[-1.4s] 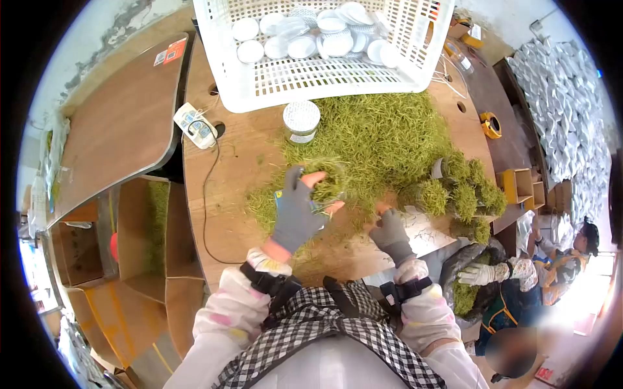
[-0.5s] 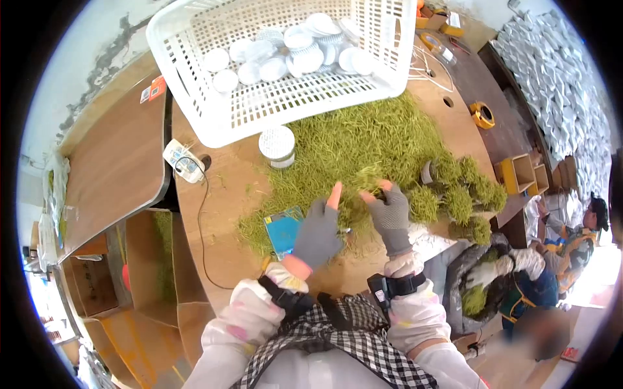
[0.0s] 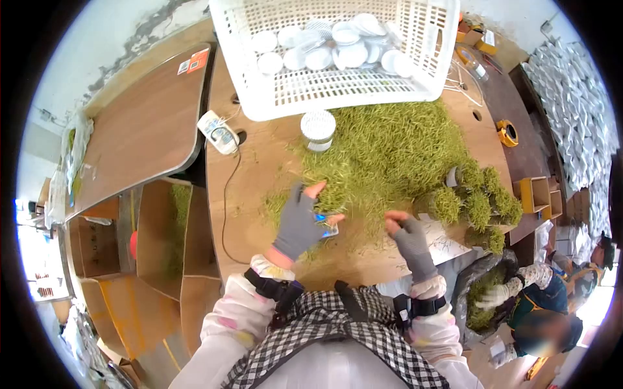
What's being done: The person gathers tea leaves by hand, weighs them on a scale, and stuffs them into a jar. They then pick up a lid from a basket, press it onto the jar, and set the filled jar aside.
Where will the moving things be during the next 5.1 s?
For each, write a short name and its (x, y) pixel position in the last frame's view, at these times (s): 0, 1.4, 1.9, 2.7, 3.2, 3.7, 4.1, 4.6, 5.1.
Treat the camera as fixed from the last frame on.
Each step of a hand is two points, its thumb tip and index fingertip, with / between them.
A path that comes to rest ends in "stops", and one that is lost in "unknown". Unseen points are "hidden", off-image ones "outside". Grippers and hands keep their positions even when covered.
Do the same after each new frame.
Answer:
clear plastic jar of tea leaves: (333, 198) (314, 206) (320, 214) (317, 211) (324, 210) (324, 210) (327, 207) (322, 203) (322, 203)
handful of green tea leaves: hidden hidden hidden (342, 155) (319, 188) hidden hidden hidden hidden
left hand: (338, 216)/(322, 181) (264, 248)/(245, 225) (310, 228)/(304, 200) (308, 224)/(305, 201) (312, 224)/(304, 203) (309, 226)/(305, 203) (310, 226)/(295, 197) (253, 252)/(232, 232) (269, 251)/(254, 231)
right hand: (386, 223)/(386, 212) (369, 251)/(374, 239) (323, 222)/(326, 195) (328, 169)/(335, 155) (329, 193)/(333, 182) (319, 220)/(323, 205) (351, 213)/(350, 202) (363, 189)/(370, 175) (334, 250)/(322, 232)

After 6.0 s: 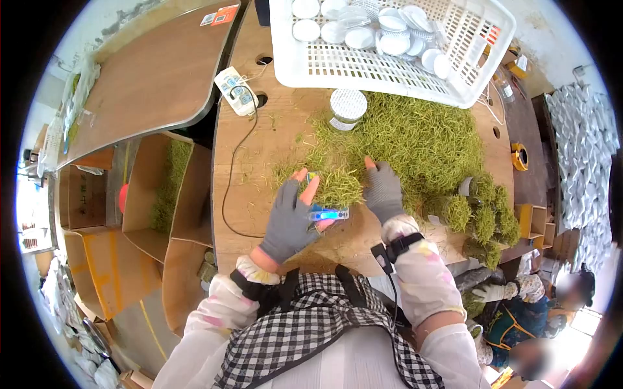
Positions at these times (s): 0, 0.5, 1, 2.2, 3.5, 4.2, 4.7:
clear plastic jar of tea leaves: (334, 189) (336, 188) (334, 191) (337, 199) (329, 187) (324, 190) (319, 192)
round lid with white liner: (442, 66) (442, 66) (442, 66) (418, 99) (345, 182) (330, 184) (341, 195)
left hand: (330, 217)/(316, 174) (334, 213)/(329, 176) (330, 206)/(328, 185) (323, 202)/(327, 179) (324, 203)/(319, 195) (316, 213)/(314, 187) (286, 182)/(298, 172)
right hand: (362, 180)/(368, 159) (348, 188)/(351, 175) (337, 204)/(341, 175) (423, 98)/(423, 87) (327, 187)/(351, 158) (314, 200)/(325, 163) (306, 211)/(339, 156)

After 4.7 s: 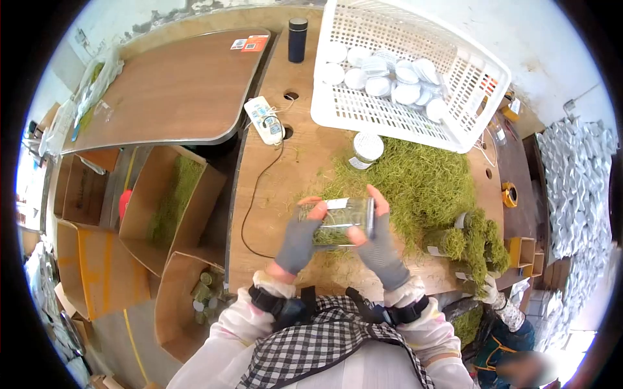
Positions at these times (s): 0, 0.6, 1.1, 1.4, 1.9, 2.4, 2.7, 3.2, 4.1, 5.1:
clear plastic jar of tea leaves: (337, 221) (352, 225) (371, 242) (372, 252) (396, 256) (387, 247) (362, 249) (331, 252) (350, 237) hidden
clear plastic jar of tea leaves: (445, 242) (445, 242) (445, 242) (445, 242) (445, 242) (445, 242) (445, 242) (445, 242) (445, 242) (377, 231)
round lid with white liner: (370, 219) (394, 224) (406, 236) (412, 246) (428, 255) (423, 253) (395, 245) (360, 244) (383, 242) hidden
left hand: (323, 206)/(329, 199) (337, 215)/(326, 196) (376, 260)/(363, 225) (374, 284)/(370, 259) (403, 273)/(407, 243) (384, 242)/(374, 224) (337, 226)/(353, 228) (322, 261)/(311, 239) (336, 227)/(329, 217) (282, 276)/(269, 257)
right hand: (344, 229)/(369, 188) (400, 204)/(380, 183) (403, 215)/(382, 196) (413, 210)/(377, 201) (422, 222)/(392, 209) (431, 228)/(399, 219) (425, 259)/(429, 222) (364, 217)/(337, 212) (379, 250)/(381, 239) (372, 244)/(380, 210)

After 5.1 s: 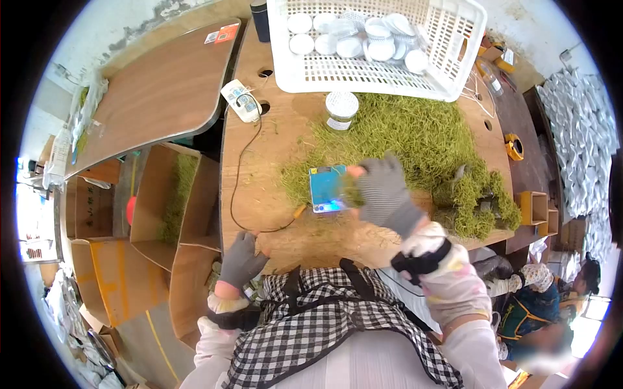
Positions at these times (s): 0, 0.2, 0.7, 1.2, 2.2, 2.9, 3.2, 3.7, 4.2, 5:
clear plastic jar of tea leaves: (358, 189) (339, 184) (332, 180) (334, 180) (334, 180) (334, 180) (334, 180) (334, 177) (341, 179) (334, 178)
handful of green tea leaves: hidden hidden hidden hidden hidden (337, 148) (338, 150) (336, 171) hidden hidden
left hand: (267, 247)/(255, 230) (268, 247)/(254, 230) (271, 239)/(259, 222) (269, 237)/(258, 222) (295, 199)/(289, 186) (326, 150)/(325, 140) (328, 152)/(330, 144) (332, 199)/(324, 152) (334, 195)/(334, 165) (290, 199)/(275, 165)
right hand: (353, 203)/(355, 165) (329, 198)/(327, 170) (323, 187)/(324, 157) (381, 211)/(386, 198) (377, 197)/(385, 167) (345, 154)/(349, 141) (347, 152)/(349, 144) (343, 180)/(345, 165) (337, 188)/(347, 177) (401, 57)/(415, 61)

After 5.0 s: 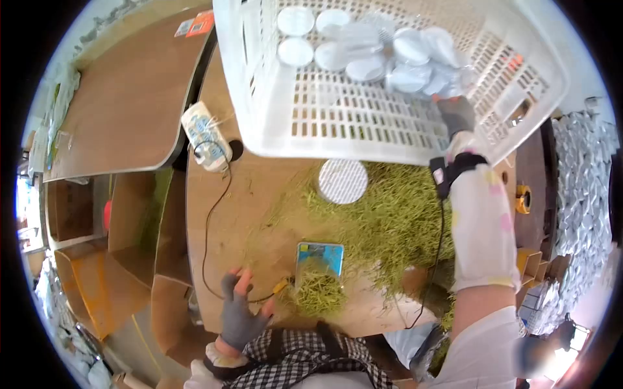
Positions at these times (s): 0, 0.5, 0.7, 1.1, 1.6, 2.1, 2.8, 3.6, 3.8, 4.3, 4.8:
round lid with white liner: (448, 93) (471, 134) (379, 305) (285, 387) (267, 343) (293, 336) (291, 368) (294, 335) (294, 335) (293, 335) (299, 367)
left hand: (268, 300)/(247, 267) (243, 299)/(228, 277) (252, 334)/(241, 304) (271, 383)/(271, 347) (264, 324)/(265, 309) (310, 318)/(320, 294) (302, 352)/(299, 314) (306, 315)/(314, 289) (306, 313)/(315, 291) (306, 315)/(313, 292) (309, 349)/(311, 314)
right hand: (433, 92)/(449, 99) (488, 140)/(481, 140) (410, 318)/(406, 308) outside (324, 323)/(360, 287) (335, 314)/(342, 304) (357, 349)/(382, 325) (338, 290)/(346, 277) (341, 295)/(346, 288) (317, 279)/(326, 266) (360, 339)/(389, 319)

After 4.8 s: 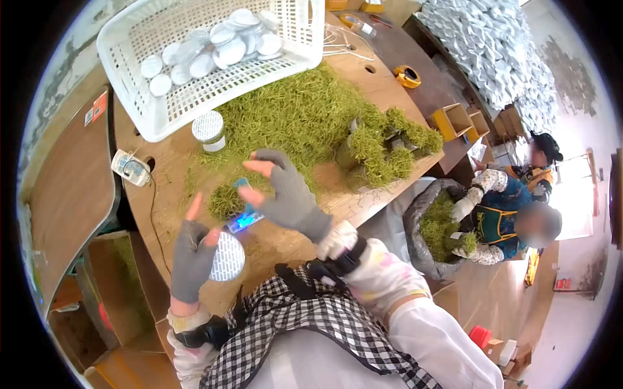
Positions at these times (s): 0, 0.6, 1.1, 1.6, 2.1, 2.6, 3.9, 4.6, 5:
clear plastic jar of tea leaves: (228, 200) (228, 200) (228, 200) (221, 202) (219, 218) (196, 228) (170, 242) (173, 252) (165, 304)
round lid with white liner: (224, 256) (280, 172) (242, 182) (225, 178) (207, 210) (201, 214) (172, 225) (195, 227) (180, 294)
left hand: (221, 232)/(209, 202) (205, 225)/(167, 201) (243, 214)/(191, 188) (235, 210)/(199, 188) (236, 223)/(209, 202) (185, 232)/(186, 213) (128, 246)/(140, 223) (145, 263)/(135, 235) (163, 336)/(121, 279)
right hand: (246, 193)/(250, 159) (273, 150)/(269, 154) (244, 161)/(237, 168) (213, 178)/(223, 168) (207, 226)/(192, 193) (192, 237)/(177, 195) (173, 223)/(148, 183) (172, 224)/(159, 179) (116, 207)/(118, 188)

